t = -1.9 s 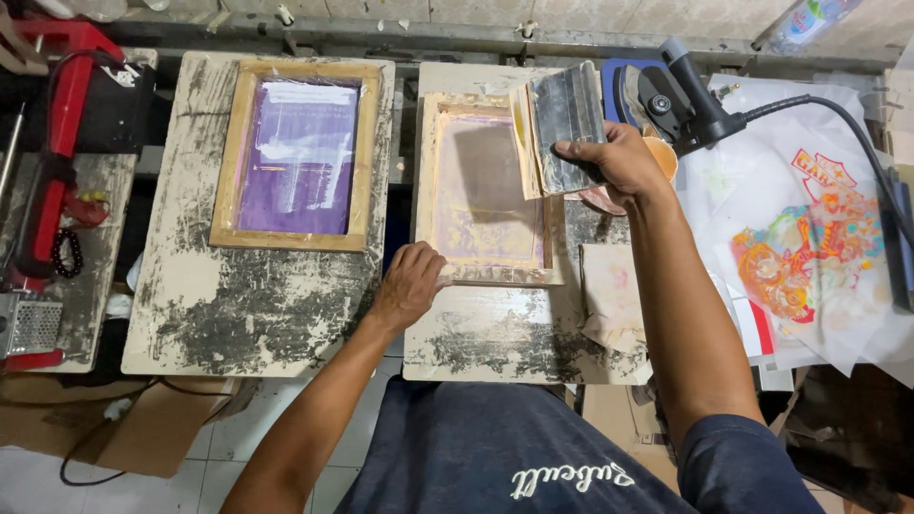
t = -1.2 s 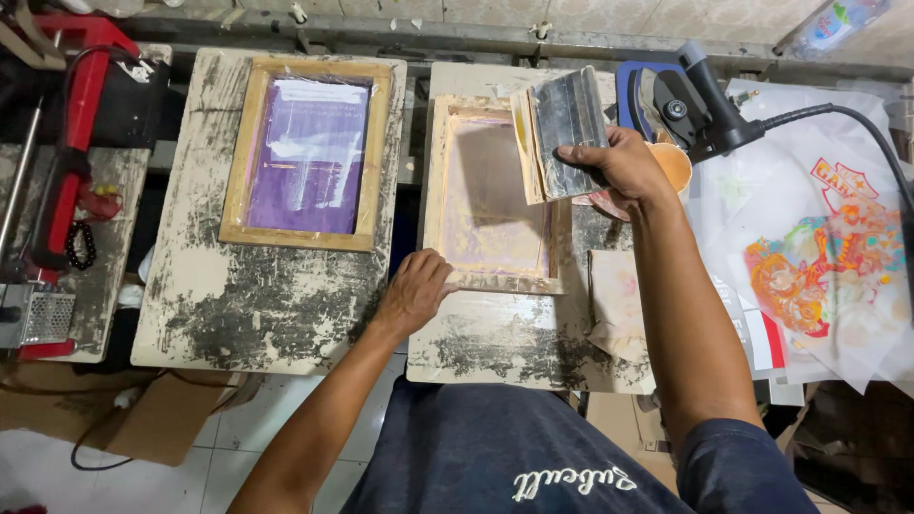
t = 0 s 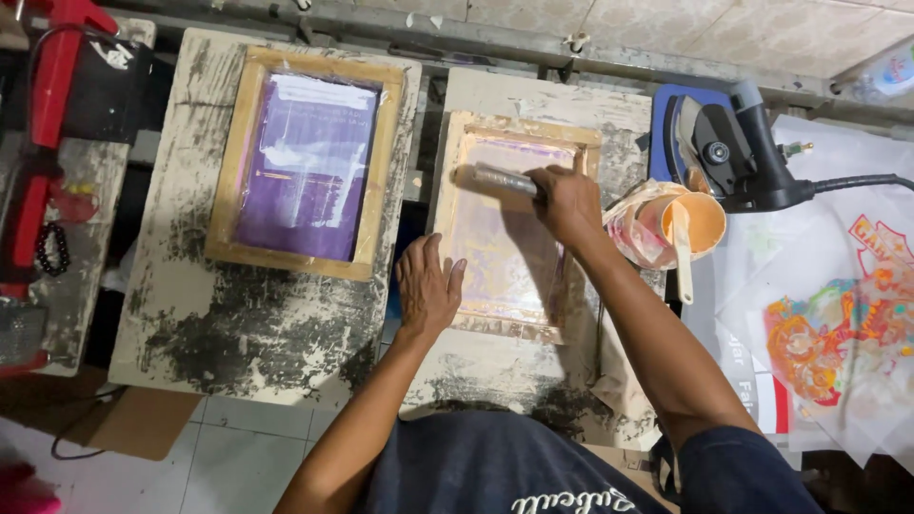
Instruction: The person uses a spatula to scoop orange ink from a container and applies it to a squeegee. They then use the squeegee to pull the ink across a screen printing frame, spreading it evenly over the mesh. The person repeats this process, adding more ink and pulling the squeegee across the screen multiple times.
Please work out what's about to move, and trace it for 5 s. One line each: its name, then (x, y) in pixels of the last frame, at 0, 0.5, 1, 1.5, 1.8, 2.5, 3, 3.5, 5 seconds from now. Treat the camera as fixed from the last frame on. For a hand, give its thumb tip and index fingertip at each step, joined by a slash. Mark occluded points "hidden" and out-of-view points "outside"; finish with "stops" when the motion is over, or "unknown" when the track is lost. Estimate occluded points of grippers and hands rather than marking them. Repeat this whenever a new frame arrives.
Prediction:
metal-handled squeegee: (507, 181) (502, 219) (509, 196) (507, 228) (505, 205) (506, 226) (506, 222) (509, 173) (509, 235)
right hand: (534, 202)/(534, 189) (535, 231)/(534, 219) (537, 214)/(529, 196) (535, 246)/(526, 227) (526, 212)/(517, 205) (536, 240)/(531, 226) (531, 231)/(522, 219) (539, 202)/(536, 189) (539, 250)/(530, 232)

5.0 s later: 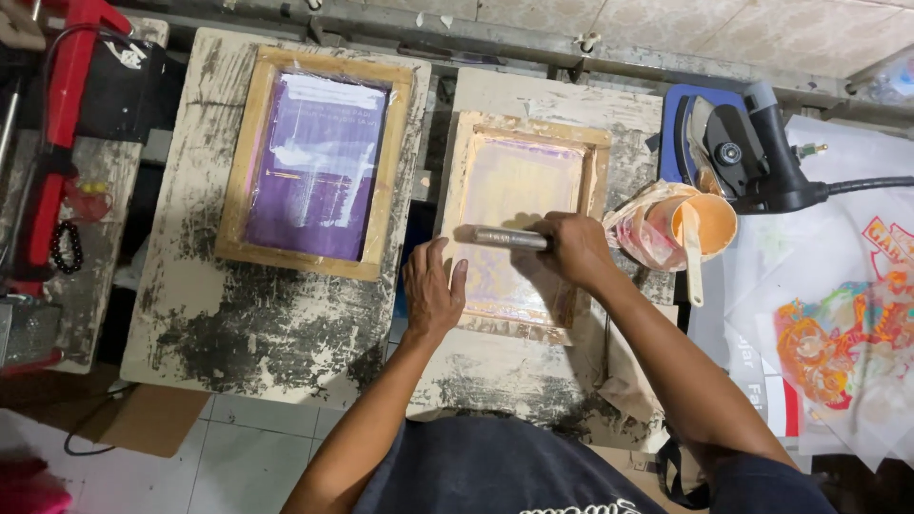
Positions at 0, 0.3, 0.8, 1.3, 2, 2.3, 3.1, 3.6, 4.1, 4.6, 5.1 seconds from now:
metal-handled squeegee: (511, 238) (511, 197) (515, 160) (513, 221) (514, 158) (506, 240) (518, 197) (508, 245) (511, 221) (510, 171) (516, 201)
right hand: (542, 253)/(533, 235) (532, 202)/(524, 195) (540, 178)/(540, 170) (540, 238)/(536, 223) (540, 177)/(537, 166) (539, 257)/(534, 243) (545, 216)/(539, 200) (541, 256)/(534, 246) (529, 223)/(521, 216) (537, 189)/(535, 180) (542, 220)/(538, 209)

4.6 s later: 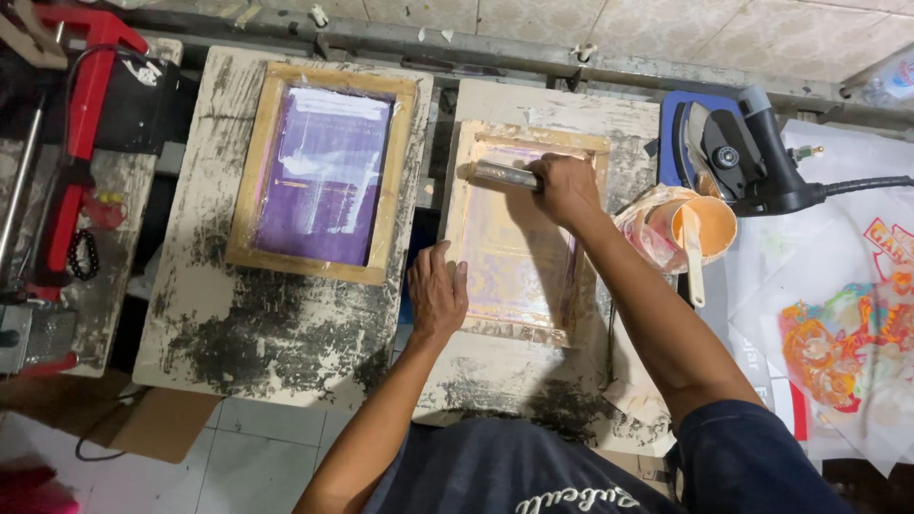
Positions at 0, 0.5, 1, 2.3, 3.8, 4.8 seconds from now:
metal-handled squeegee: (511, 176) (517, 204) (518, 192) (565, 223) (518, 175) (517, 197)
left hand: (460, 261)/(449, 241) (455, 261)/(450, 242) (458, 259)/(450, 240) (469, 276)/(455, 252) stops
right hand: (537, 193)/(535, 184) (542, 222)/(539, 212) (547, 211)/(542, 196) (578, 226)/(583, 230) (541, 192)/(543, 185) (542, 216)/(543, 204)

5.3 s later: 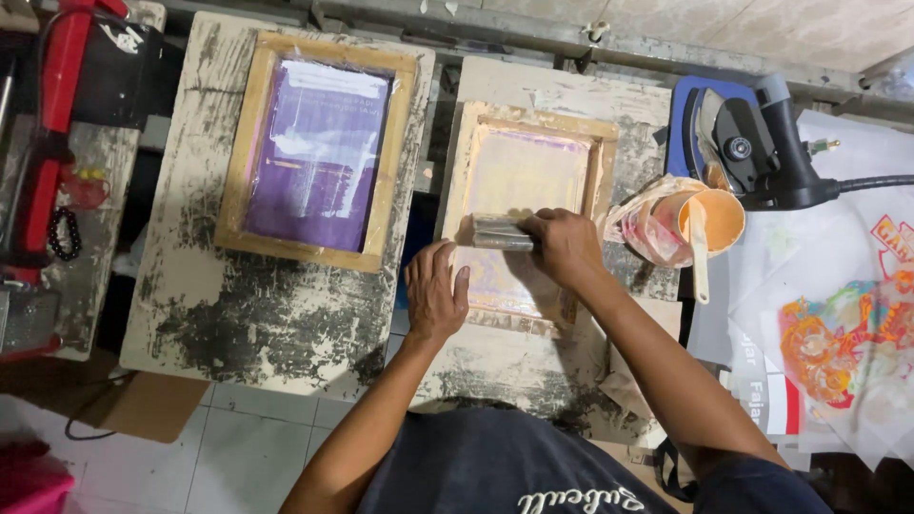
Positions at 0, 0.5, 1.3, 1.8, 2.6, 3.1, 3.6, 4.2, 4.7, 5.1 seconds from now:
metal-handled squeegee: (511, 234) (513, 211) (509, 255) (514, 236) (514, 246) (517, 259) (521, 212) (528, 170) (553, 145) (564, 194)
left hand: (464, 272)/(455, 249) (465, 273)/(456, 250) (466, 272)/(456, 249) (469, 274)/(457, 250) (464, 274)/(456, 250) (457, 275)/(454, 251) (457, 272)/(453, 248) (456, 272)/(452, 247) (472, 278)/(456, 252) (541, 294)/(540, 284)
right hand: (536, 249)/(531, 238) (531, 226)/(523, 212) (537, 269)/(537, 257) (533, 240)/(526, 229) (539, 260)/(544, 252) (528, 277)/(528, 259) (534, 228)/(540, 209) (536, 189)/(537, 160) (568, 171)/(572, 145) (556, 198)/(566, 197)

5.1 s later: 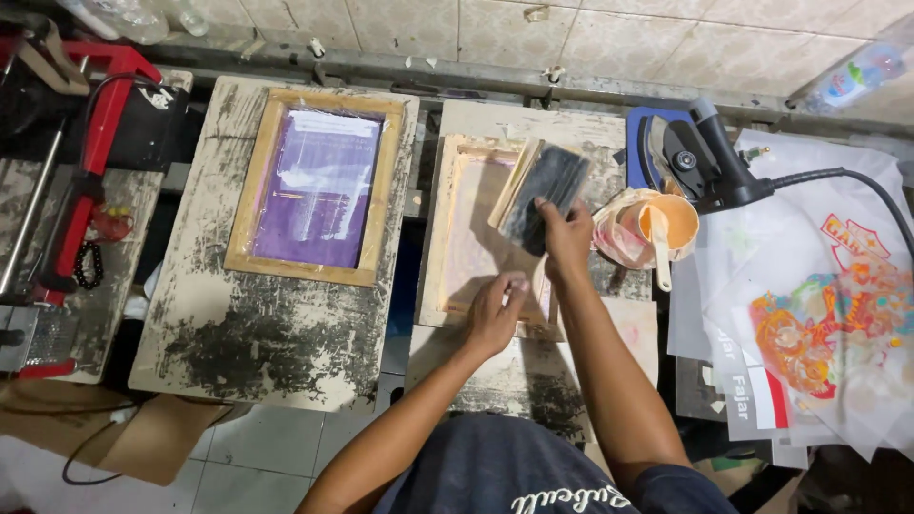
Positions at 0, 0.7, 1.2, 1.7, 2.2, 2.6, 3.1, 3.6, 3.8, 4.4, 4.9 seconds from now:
metal-handled squeegee: (540, 197) (499, 227) (490, 225) (494, 223) (493, 227) (496, 239) (479, 258) (455, 258) (451, 257) (448, 254) (457, 249)
flat ink spatula: (660, 248) (660, 248) (668, 239) (598, 297) (592, 289) (595, 261) (604, 219) (540, 217) (518, 218) (515, 220) (571, 254)
left hand: (525, 284)/(525, 279) (456, 200)/(449, 204) (456, 187)/(453, 187) (477, 173)/(479, 177) (477, 176)/(480, 175) (478, 184)/(481, 178) (463, 203)/(467, 196) (434, 208)/(436, 204) (431, 208)/(435, 206) (427, 207)/(432, 204) (430, 211)/(433, 214)
right hand: (533, 200)/(543, 200) (576, 314)/(575, 299) (678, 268)/(686, 263) (637, 319)/(626, 301) (630, 308)/(619, 290) (634, 281)/(621, 264) (630, 237)/(624, 225) (557, 249)/(559, 241) (540, 252)/(534, 234) (536, 269)/(528, 244) (580, 300)/(576, 279)

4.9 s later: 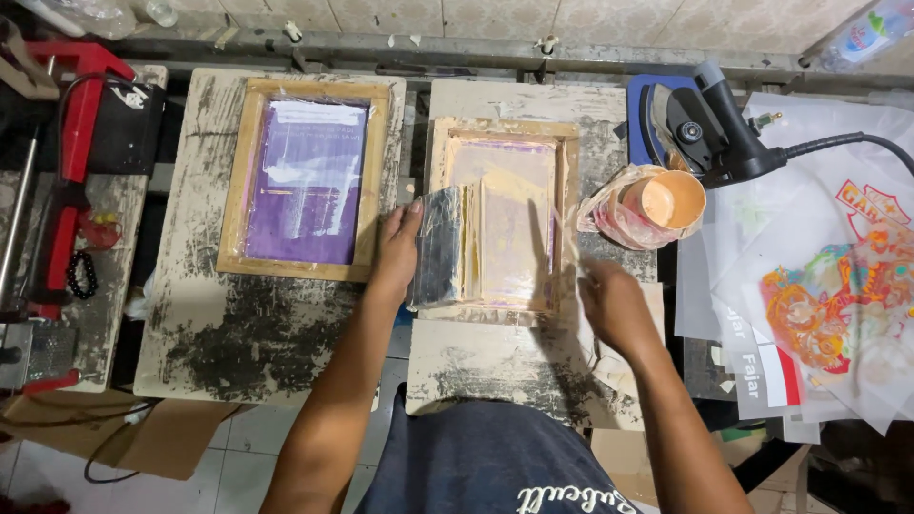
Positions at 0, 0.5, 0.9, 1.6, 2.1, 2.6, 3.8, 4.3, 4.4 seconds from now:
metal-handled squeegee: (448, 244) (470, 249) (469, 246) (466, 248) (467, 248) (463, 239) (484, 210) stops
flat ink spatula: (568, 240) (552, 208) (553, 206) (550, 214) (552, 259) (564, 285) (585, 297) stops
left hand: (417, 207)/(421, 209) (449, 218)/(460, 217) (449, 216)/(458, 217) (447, 214)/(455, 217) (446, 213)/(453, 220) (457, 213)/(473, 224) (462, 246)/(482, 251) (467, 243)/(481, 252) (471, 250)/(483, 254)
right hand: (580, 288)/(575, 266) (583, 244)/(576, 235) (583, 241)/(578, 229) (580, 250)/(575, 237) (584, 287)/(573, 270) (599, 314)/(583, 306) (645, 318)/(632, 321) (638, 317)/(641, 332) (640, 317)/(630, 325)

